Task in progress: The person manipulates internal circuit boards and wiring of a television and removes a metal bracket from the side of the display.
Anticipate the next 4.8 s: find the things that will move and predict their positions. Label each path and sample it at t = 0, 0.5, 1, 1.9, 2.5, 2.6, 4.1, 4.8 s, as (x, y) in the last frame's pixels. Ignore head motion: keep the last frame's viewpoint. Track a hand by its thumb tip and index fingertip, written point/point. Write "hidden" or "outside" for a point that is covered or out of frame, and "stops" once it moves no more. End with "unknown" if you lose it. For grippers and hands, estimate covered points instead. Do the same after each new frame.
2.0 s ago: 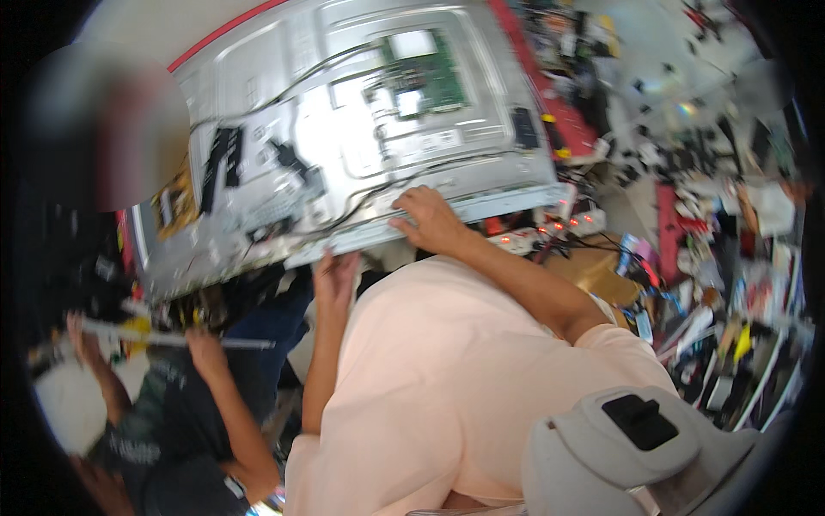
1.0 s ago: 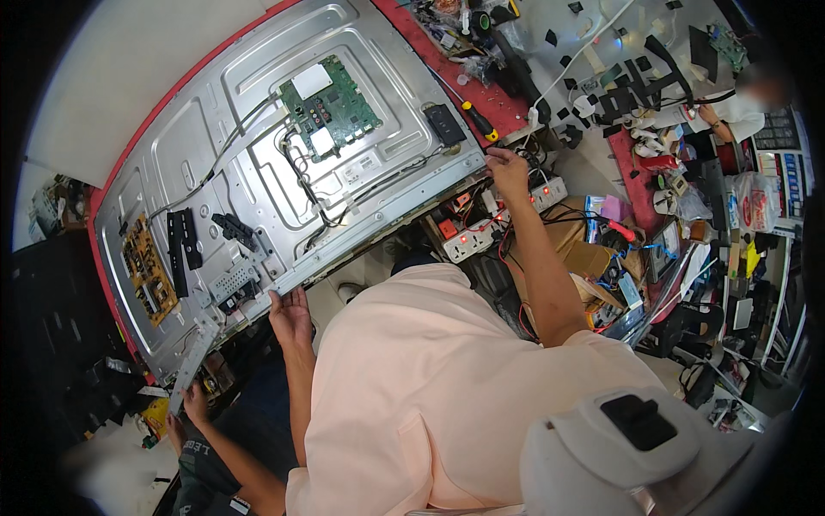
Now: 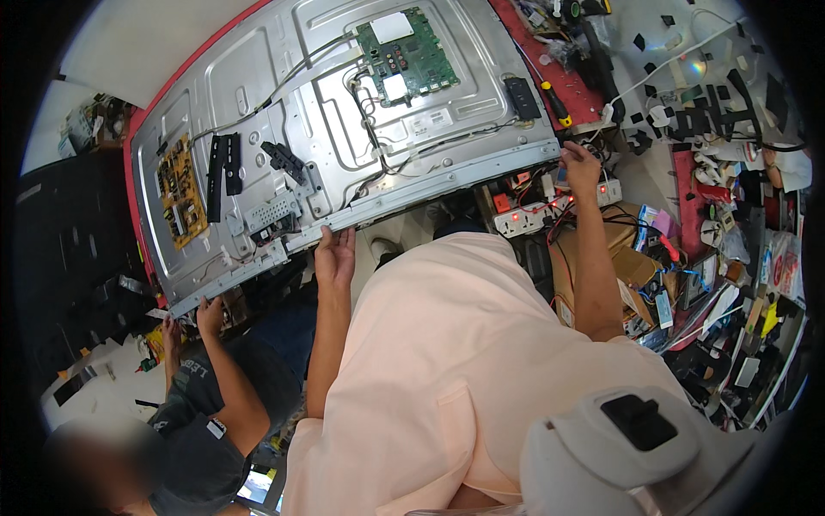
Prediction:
long silver metal bracket: (428, 186) (427, 190) (430, 196) (427, 192) (426, 193) (425, 192) (415, 195) (412, 195)
left hand: (321, 226)/(330, 218) (322, 230)/(329, 223) (339, 236)/(350, 230) (340, 230)/(352, 239) (365, 224)/(369, 223) (365, 224)/(369, 223) (345, 224)/(364, 217) (354, 224)/(365, 220)
right hand: (562, 150)/(564, 143) (560, 153)/(560, 147) (569, 151)/(568, 145) (564, 148)/(565, 144) (542, 156)/(553, 142) (532, 160)/(543, 144) (422, 205)/(414, 182) (422, 204)/(411, 182)

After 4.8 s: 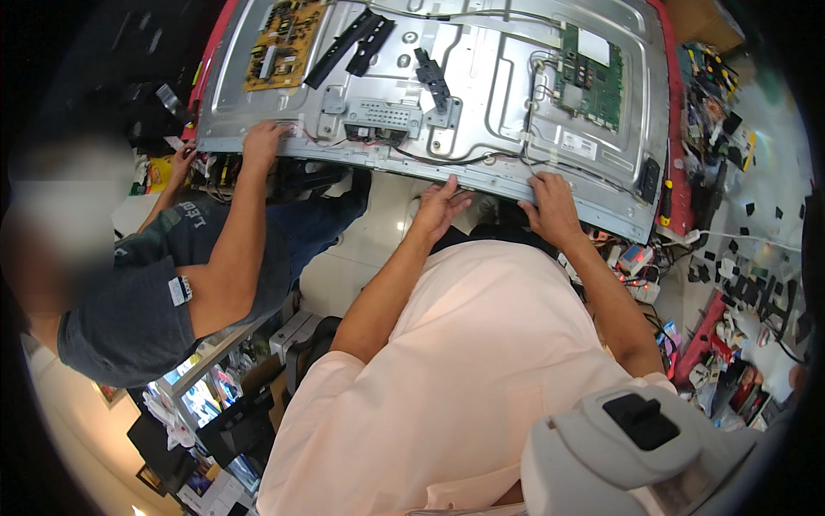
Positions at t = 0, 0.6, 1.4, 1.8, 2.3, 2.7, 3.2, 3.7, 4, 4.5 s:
long silver metal bracket: (522, 191) (510, 186) (516, 188) (522, 192) (537, 200) stops
left hand: (452, 177)/(459, 181) (412, 168)/(422, 169) (426, 167)/(431, 171) (449, 174)/(451, 177) (446, 176)/(453, 177) stops
right hand: (526, 204)/(532, 180) (533, 204)/(538, 181) (534, 204)/(538, 185) (588, 237)/(594, 234) (627, 248)/(623, 243) (632, 246)/(631, 235) (633, 242)/(630, 234) (636, 241)/(630, 233) (636, 244)/(629, 236) (623, 230)/(625, 227)

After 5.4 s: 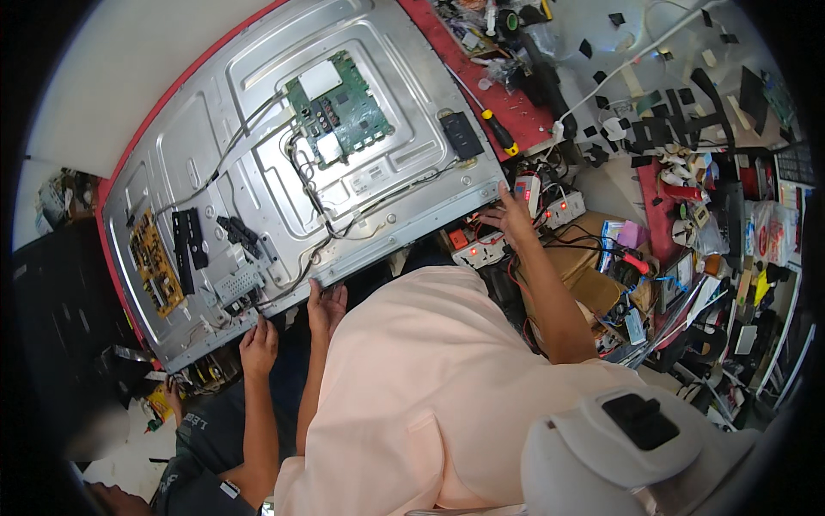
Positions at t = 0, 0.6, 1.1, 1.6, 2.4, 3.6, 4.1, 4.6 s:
left hand: (317, 277)/(325, 273) (327, 269)/(335, 266) (331, 267)/(339, 261) (343, 264)/(346, 258) (344, 261)/(349, 257) (326, 277)/(334, 273) (310, 281)/(318, 278) (297, 287)/(306, 283)
right hand: (498, 186)/(506, 187) (484, 189)/(498, 180) (454, 215)/(457, 213) (449, 217)/(454, 216) (464, 205)/(467, 203) (485, 196)/(485, 194) (497, 191)/(512, 191) (512, 139)/(523, 129)

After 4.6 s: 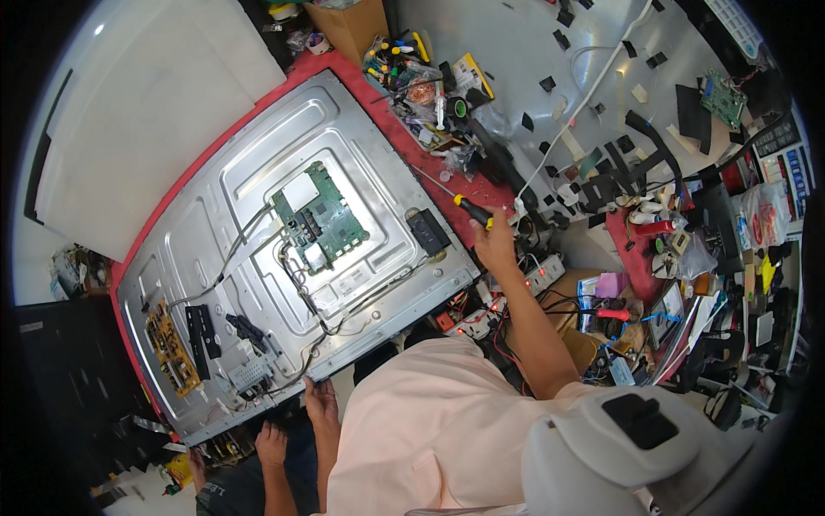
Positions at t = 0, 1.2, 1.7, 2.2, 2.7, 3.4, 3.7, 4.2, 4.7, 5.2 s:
yellow and black screwdriver: (470, 209) (546, 197) (492, 227) (420, 271) (374, 292) (367, 302) (362, 304) (306, 368) (287, 385) (290, 377)
left hand: (304, 376)/(311, 371) (317, 382)/(333, 387) (340, 316)/(352, 303) (329, 329)/(338, 324) (313, 342)/(322, 339) (325, 363)/(337, 358) (329, 358)/(337, 355) (327, 360)/(337, 356) (309, 380)/(333, 359) (322, 363)/(333, 359)
right hand: (475, 224)/(485, 212) (554, 197)/(572, 189) (512, 213)/(519, 195) (437, 252)/(440, 231) (381, 280)/(390, 244) (370, 294)/(373, 262) (365, 296)/(366, 266) (325, 360)/(293, 347) (298, 382)/(267, 366) (302, 376)/(265, 364)

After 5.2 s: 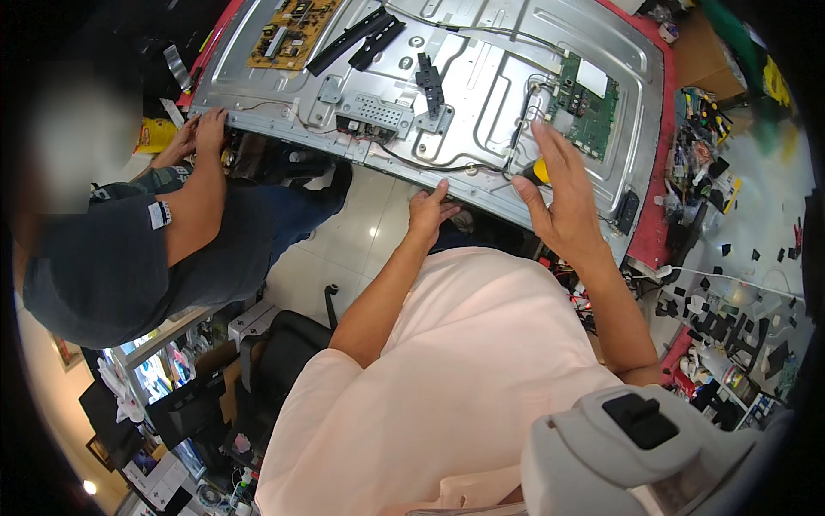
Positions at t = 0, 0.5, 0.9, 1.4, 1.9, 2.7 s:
yellow and black screwdriver: (536, 173) (539, 172) (525, 172) (522, 172) (519, 177) (522, 180)

